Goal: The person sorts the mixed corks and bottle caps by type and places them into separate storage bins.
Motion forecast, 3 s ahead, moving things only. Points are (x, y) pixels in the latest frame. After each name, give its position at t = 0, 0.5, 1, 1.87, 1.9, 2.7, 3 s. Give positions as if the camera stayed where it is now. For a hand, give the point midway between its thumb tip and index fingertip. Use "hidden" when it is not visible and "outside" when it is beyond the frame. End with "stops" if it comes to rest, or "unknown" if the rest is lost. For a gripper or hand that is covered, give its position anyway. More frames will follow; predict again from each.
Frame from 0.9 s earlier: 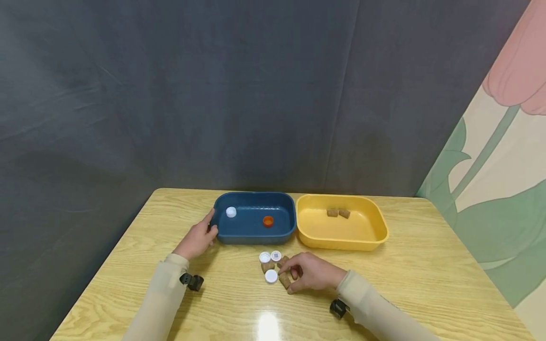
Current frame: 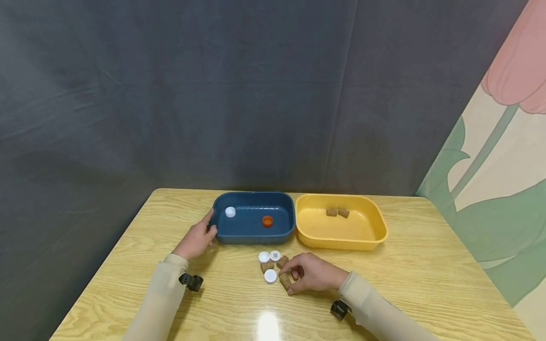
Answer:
brown cork: (285, 280) (286, 280) (289, 277) (304, 243) (305, 242) (318, 203) (320, 201)
right hand: (290, 287) (291, 286) (292, 280) (309, 247) (310, 245) (323, 208) (325, 206)

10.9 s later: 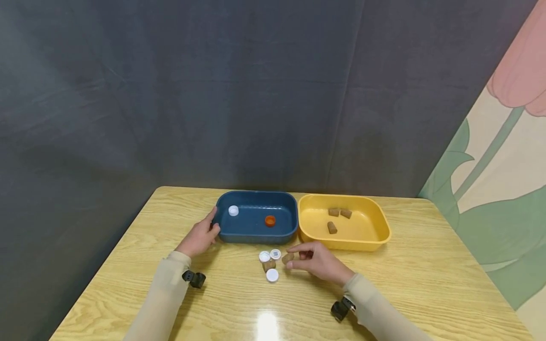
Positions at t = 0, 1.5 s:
brown cork: (288, 258) (316, 199)
right hand: (293, 259) (323, 200)

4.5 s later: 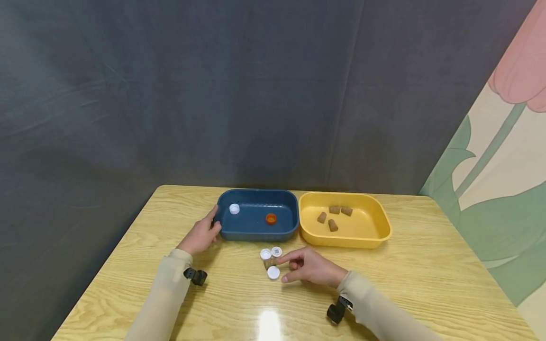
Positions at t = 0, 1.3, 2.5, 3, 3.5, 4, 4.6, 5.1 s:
white bottle cap: (273, 273) (273, 273) (276, 270) (279, 256) (280, 239) (277, 218) (273, 203) (268, 202)
right hand: (284, 272) (277, 277) (278, 274) (282, 260) (283, 241) (280, 222) (277, 206) (272, 204)

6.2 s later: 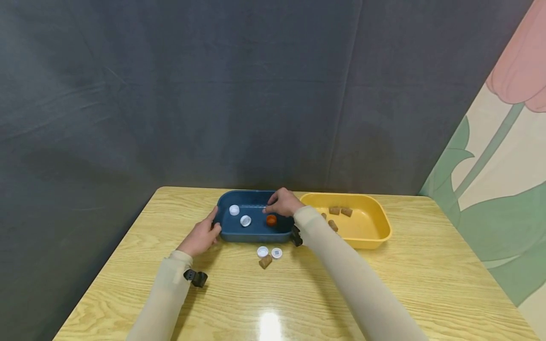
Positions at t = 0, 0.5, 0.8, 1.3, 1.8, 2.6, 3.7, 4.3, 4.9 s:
brown cork: (265, 261) (265, 261) (265, 261) (265, 261) (265, 260) (262, 259) (269, 254) (289, 231) (313, 214)
right hand: (272, 209) (268, 212) (267, 233) (273, 259) (271, 265) (268, 265) (274, 257) (294, 233) (318, 216)

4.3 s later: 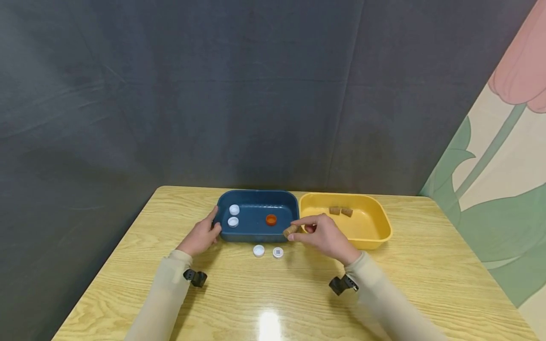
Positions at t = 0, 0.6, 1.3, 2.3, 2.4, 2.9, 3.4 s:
brown cork: (289, 231) (314, 214) (329, 210) (324, 214) stops
right hand: (295, 233) (318, 217) (335, 210) (338, 211) (338, 211) (321, 218) (296, 240)

